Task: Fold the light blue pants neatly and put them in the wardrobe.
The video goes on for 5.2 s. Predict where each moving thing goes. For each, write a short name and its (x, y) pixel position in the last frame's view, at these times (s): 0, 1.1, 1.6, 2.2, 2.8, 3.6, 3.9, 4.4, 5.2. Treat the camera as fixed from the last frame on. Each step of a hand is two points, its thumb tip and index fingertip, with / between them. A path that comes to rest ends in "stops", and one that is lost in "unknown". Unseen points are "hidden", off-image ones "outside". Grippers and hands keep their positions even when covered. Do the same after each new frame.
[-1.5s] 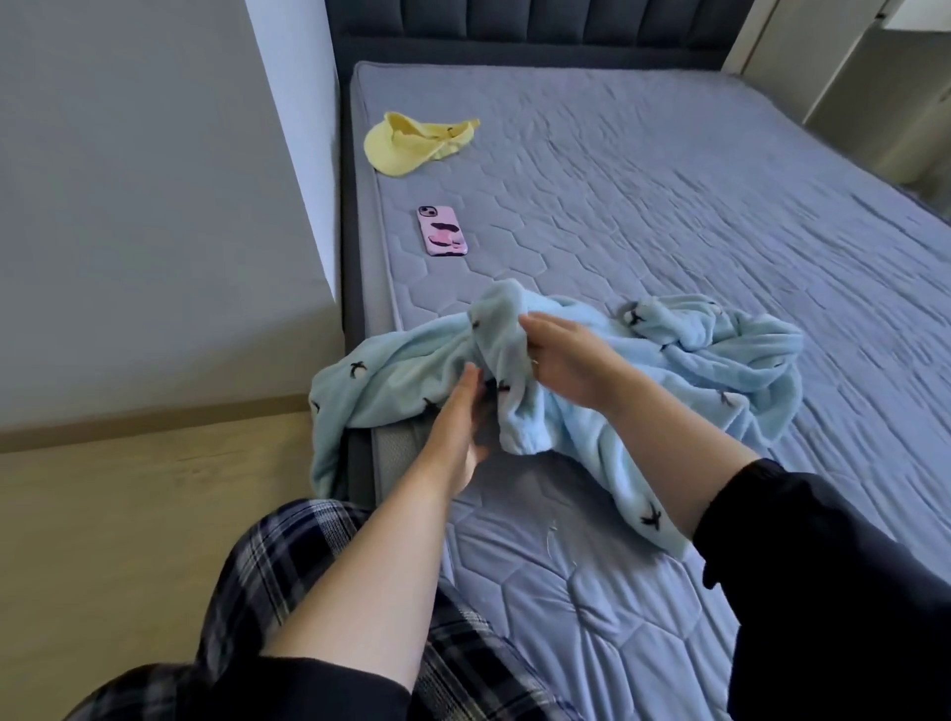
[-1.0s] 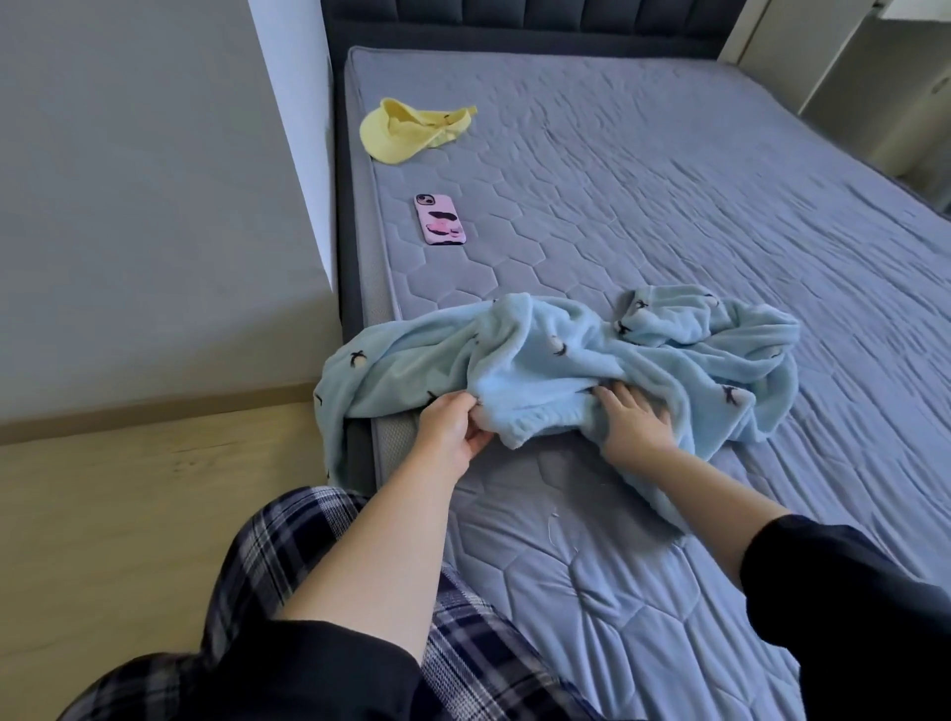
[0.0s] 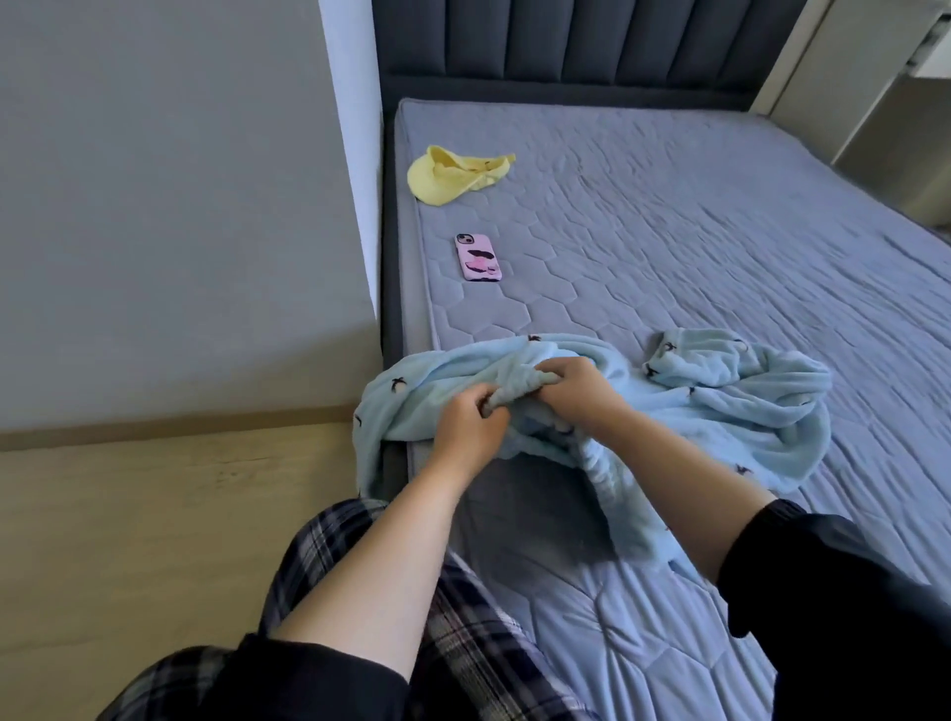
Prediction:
light blue fleece pants: (594, 401) outside outside outside outside outside outside outside hidden
right hand: (544, 389)/(527, 397) outside outside outside outside unknown

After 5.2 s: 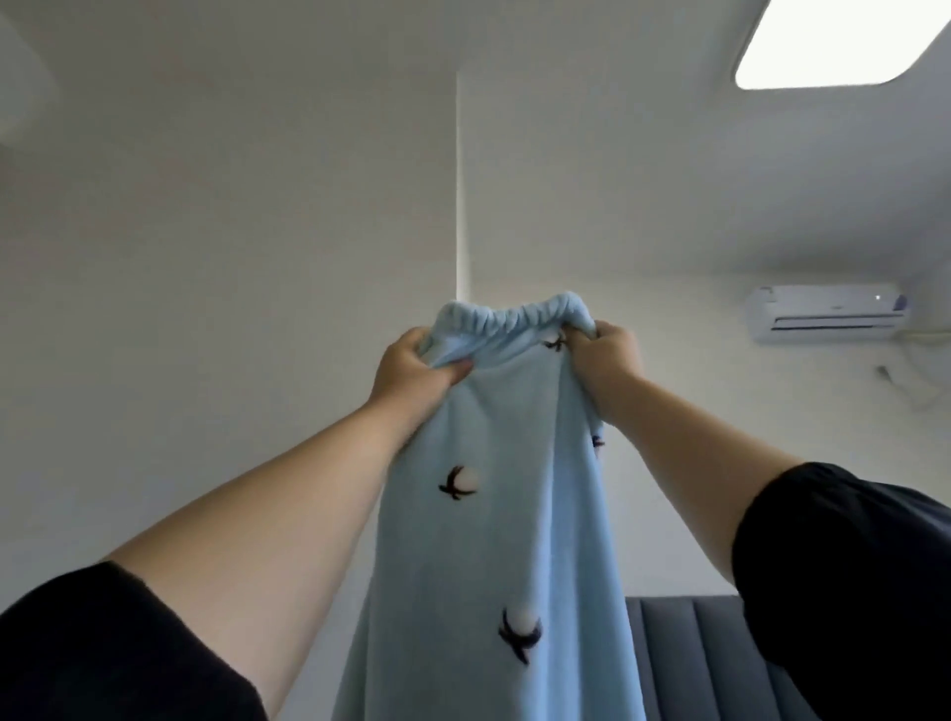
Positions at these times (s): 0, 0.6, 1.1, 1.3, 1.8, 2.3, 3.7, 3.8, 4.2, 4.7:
light blue fleece pants: (498, 535) (673, 685) (631, 524) (632, 527) outside outside outside outside hidden outside
left hand: (469, 359)/(453, 349) (593, 551)/(609, 551) (590, 369)/(592, 353) (621, 402)/(606, 370) outside unknown
right hand: (561, 327)/(560, 346) (654, 501)/(645, 522) (658, 373)/(643, 374) (676, 391)/(664, 385) outside unknown

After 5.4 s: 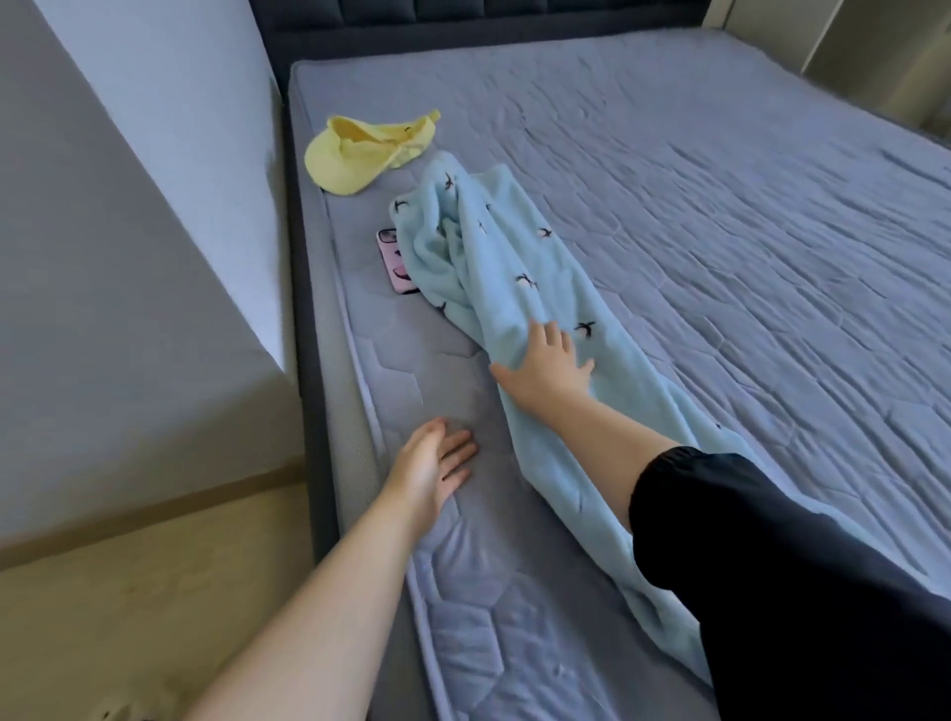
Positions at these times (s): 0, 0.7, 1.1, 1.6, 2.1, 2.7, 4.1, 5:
light blue fleece pants: (594, 394) (565, 352) (569, 366) (561, 395) (558, 424) (546, 456) (553, 423) (567, 438)
left hand: (440, 424)/(447, 416) (438, 286)/(459, 281) (422, 302)/(443, 301) (423, 294)/(435, 255) (386, 334)/(383, 332) (425, 340)/(399, 341) (493, 252)/(474, 261) (532, 402)/(528, 400)
right hand: (495, 362)/(532, 321) (481, 333)/(504, 315) (496, 313)/(491, 326) (464, 345)/(449, 350) (424, 346)/(425, 373) (439, 366)/(454, 410) (544, 385)/(550, 376) (583, 434)/(591, 430)

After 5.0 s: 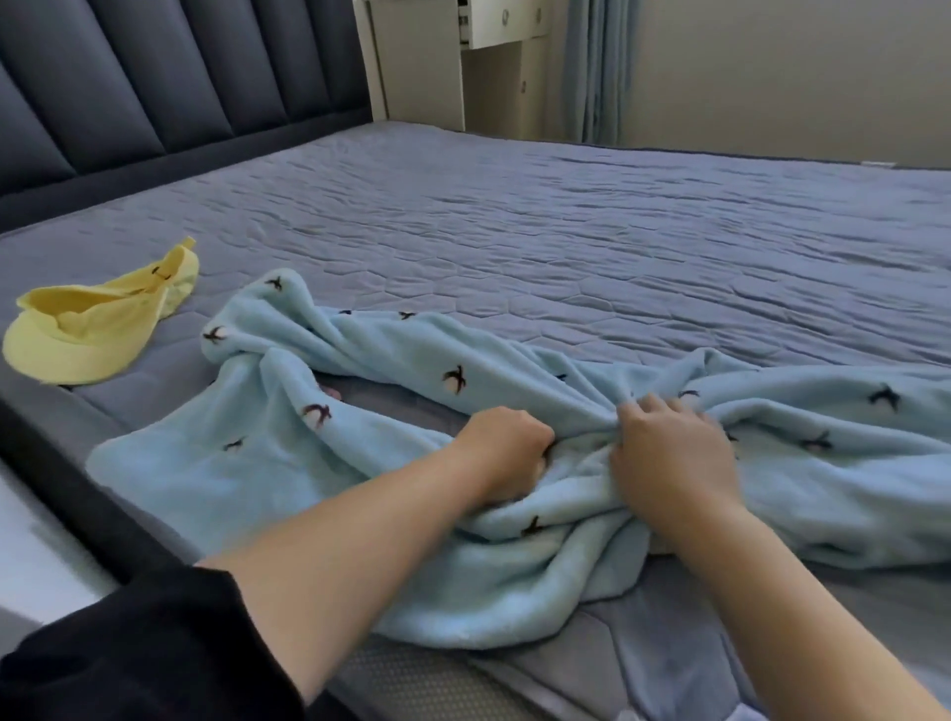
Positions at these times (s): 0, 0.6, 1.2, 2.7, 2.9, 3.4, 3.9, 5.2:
light blue fleece pants: (580, 461) (630, 482) (655, 487) (590, 476) (600, 486) (646, 515) (610, 490) (529, 510)
left hand: (545, 444)/(533, 448) (500, 442)/(486, 478) outside (213, 385)/(183, 379) (255, 408)/(230, 353) outside (367, 486)/(372, 484) (249, 511)/(306, 500)
right hand: (628, 434)/(626, 426) (747, 614)/(722, 619) (616, 521)/(603, 494) (588, 521)/(573, 468) (587, 532)/(576, 467) outside/(590, 701) (648, 464)/(647, 482) (518, 468)/(451, 458)

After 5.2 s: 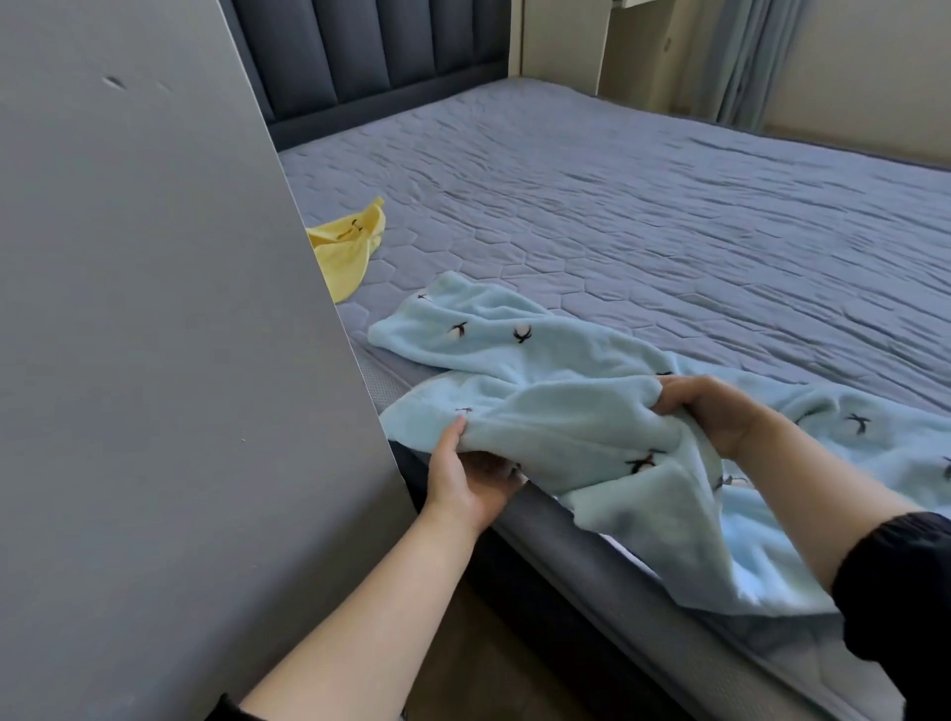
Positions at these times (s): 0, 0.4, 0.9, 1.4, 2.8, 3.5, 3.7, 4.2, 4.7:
light blue fleece pants: (654, 446) (656, 448) (617, 365) (686, 423) (673, 418) (720, 470) (755, 485) (754, 447) (759, 472)
left hand: (474, 411)/(500, 413) (476, 347)/(493, 319) (425, 239)/(408, 269) (613, 352)/(622, 290) (839, 452)/(834, 418) (938, 575)/(920, 519) (908, 537)/(873, 504) outside outside
right hand: (653, 420)/(610, 405) (656, 515)/(614, 503) (583, 274)/(623, 244) (795, 391)/(798, 419) outside outside outside outside outside

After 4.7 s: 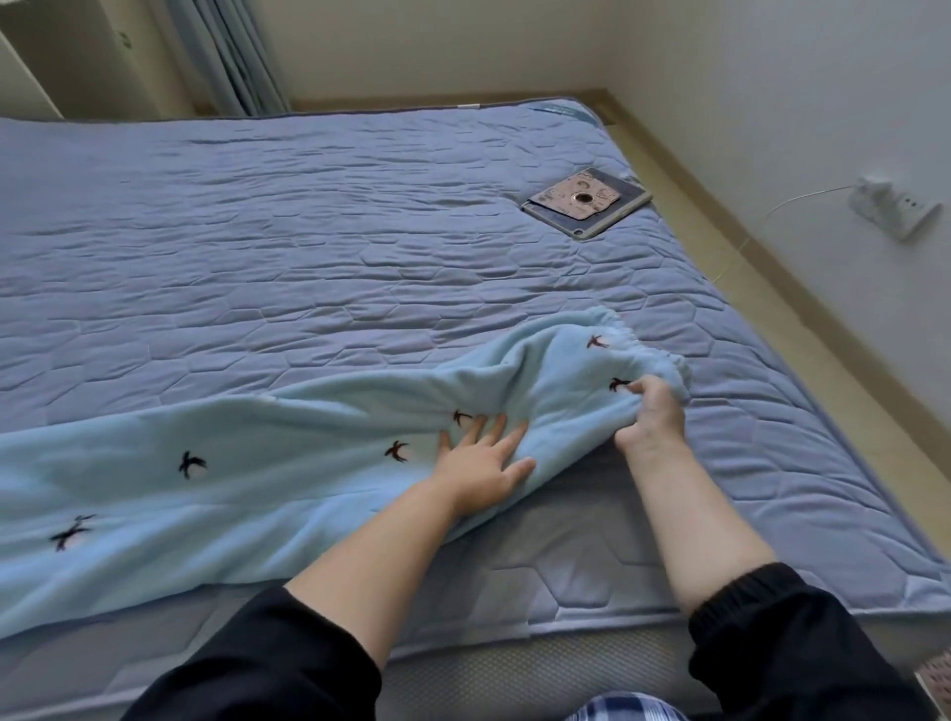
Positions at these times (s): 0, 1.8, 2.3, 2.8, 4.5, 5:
light blue fleece pants: (319, 468) (410, 459) (308, 478) (312, 491) (326, 487) (382, 471)
left hand: (529, 458)/(524, 419) (508, 467)/(514, 451) (315, 441)/(305, 399) (300, 488)/(320, 466) (314, 462)/(287, 451) unknown
right hand: (620, 388)/(617, 379) (520, 383)/(527, 373) (369, 437)/(353, 422) (413, 455)/(420, 475) (435, 424)/(424, 458) (406, 373)/(425, 392)

